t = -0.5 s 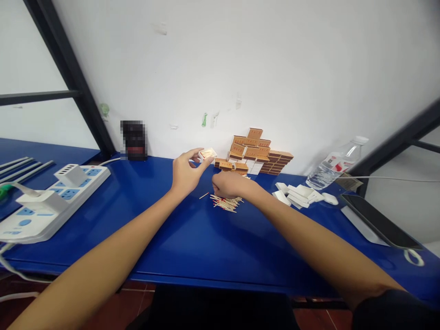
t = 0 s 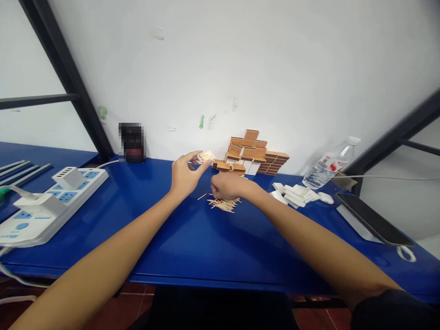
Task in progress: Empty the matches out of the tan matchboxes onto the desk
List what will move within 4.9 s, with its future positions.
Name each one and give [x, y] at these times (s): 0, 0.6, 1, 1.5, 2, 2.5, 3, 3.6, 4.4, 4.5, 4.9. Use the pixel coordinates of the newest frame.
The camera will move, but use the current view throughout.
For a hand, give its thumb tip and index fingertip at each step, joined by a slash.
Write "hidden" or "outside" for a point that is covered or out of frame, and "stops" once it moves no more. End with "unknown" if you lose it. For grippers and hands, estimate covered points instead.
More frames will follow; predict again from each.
pile of red-tipped matches: [225, 202] [225, 202] [225, 202] [225, 202] [235, 190] [237, 187] stops
right hand: [219, 193]/[219, 194] [215, 204]/[213, 203] [219, 195]/[214, 194] [229, 210]/[227, 213] [224, 212]/[221, 211] [215, 204]/[215, 204] [217, 197]/[217, 200] [224, 208]/[223, 211] [227, 203]/[226, 205] [223, 199]/[223, 201] [212, 194]/[211, 196]

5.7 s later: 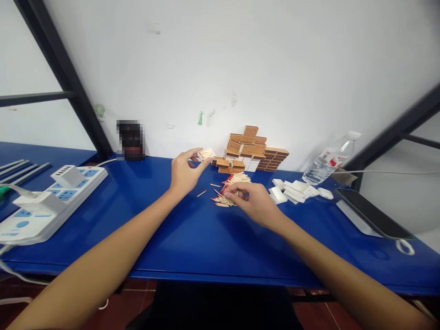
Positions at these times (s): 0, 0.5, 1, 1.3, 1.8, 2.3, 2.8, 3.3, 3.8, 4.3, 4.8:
white matchbox tray: [206, 153] [205, 153] [206, 152] [206, 153] [206, 152] [205, 152] [205, 153] [204, 151] [214, 163] [234, 186] [230, 190]
left hand: [210, 159]/[205, 149] [210, 158]/[205, 149] [209, 157]/[204, 147] [210, 159]/[205, 149] [210, 158]/[204, 148] [209, 158]/[204, 147] [209, 159]/[204, 149] [208, 158]/[202, 148] [218, 168]/[213, 157] [235, 195]/[236, 178] [232, 215]/[243, 172]
right hand: [226, 195]/[225, 200] [207, 199]/[205, 195] [213, 193]/[207, 194] [226, 210]/[226, 213] [225, 204]/[224, 205] [216, 182]/[217, 182] [213, 183]/[213, 184] [213, 172]/[208, 173] [230, 201]/[228, 204] [237, 180]/[234, 187] [233, 194]/[233, 191]

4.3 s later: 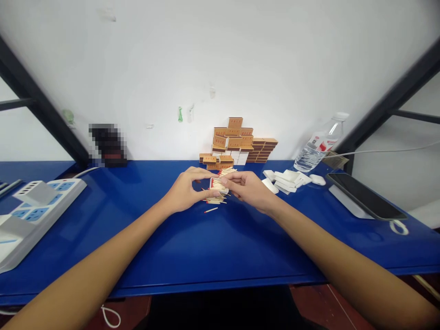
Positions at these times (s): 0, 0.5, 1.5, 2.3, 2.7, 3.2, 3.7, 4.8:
white matchbox tray: [219, 185] [215, 190] [224, 180] [276, 165] hidden hidden hidden hidden
left hand: [220, 195]/[220, 177] [220, 216]/[226, 169] [217, 209]/[222, 168] [218, 209]/[217, 187] [216, 209]/[217, 188] [211, 211]/[213, 194] [217, 219]/[211, 206] [218, 196]/[208, 197]
right hand: [220, 179]/[219, 186] [218, 194]/[218, 191] [227, 184]/[228, 180] [284, 168]/[285, 171] [279, 168]/[275, 168] [266, 136]/[265, 138] [194, 156]/[191, 154] unknown

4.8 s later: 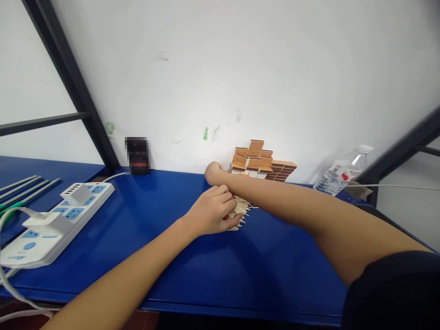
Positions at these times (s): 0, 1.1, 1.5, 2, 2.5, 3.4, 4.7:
tan matchbox sleeve: hidden hidden [238, 193] [254, 200] [248, 208] [245, 197] [283, 159]
left hand: [243, 215]/[231, 214] [194, 162]/[194, 167] [240, 199]/[235, 190] [249, 217]/[241, 202] [247, 219]/[248, 201] [241, 207]/[237, 191] [239, 209]/[233, 186]

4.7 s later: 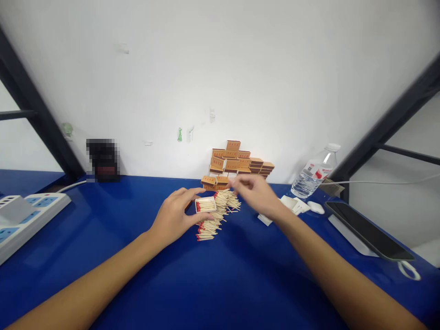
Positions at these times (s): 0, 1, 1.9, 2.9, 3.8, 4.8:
white matchbox tray: [206, 205] [208, 213] [221, 197] [284, 186] hidden hidden
tan matchbox sleeve: hidden hidden hidden [186, 202] [211, 205] [228, 202]
left hand: [212, 217]/[206, 191] [212, 243]/[219, 193] [210, 238]/[215, 188] [190, 205]/[179, 205] [209, 213]/[207, 200] [211, 213]/[209, 197]
right hand: [230, 179]/[232, 189] [215, 217]/[217, 219] [230, 198]/[228, 197] [286, 182]/[296, 190] [218, 202]/[221, 200] [235, 195]/[239, 204]

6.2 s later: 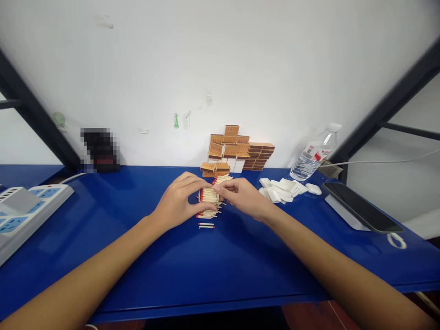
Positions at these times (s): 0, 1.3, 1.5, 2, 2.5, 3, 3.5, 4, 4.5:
white matchbox tray: [209, 195] [225, 177] [238, 165] [256, 166] [256, 183] [256, 183] [256, 183] [256, 183] hidden
white matchbox tray: hidden hidden hidden hidden [279, 207] [279, 207] [280, 207] [270, 206] [248, 218]
left hand: [217, 211]/[216, 185] [213, 231]/[217, 178] [214, 230]/[218, 176] [214, 233]/[218, 177] [214, 228]/[217, 178] [187, 167]/[189, 169] [204, 200]/[203, 189] [216, 232]/[202, 216] [214, 231]/[200, 218]
right hand: [211, 186]/[216, 199] [234, 187]/[228, 179] [246, 173]/[242, 165] [264, 163]/[266, 169] [254, 166]/[256, 175] [272, 200]/[283, 194] [274, 206]/[283, 204] [261, 202]/[278, 208] [244, 213]/[247, 203]

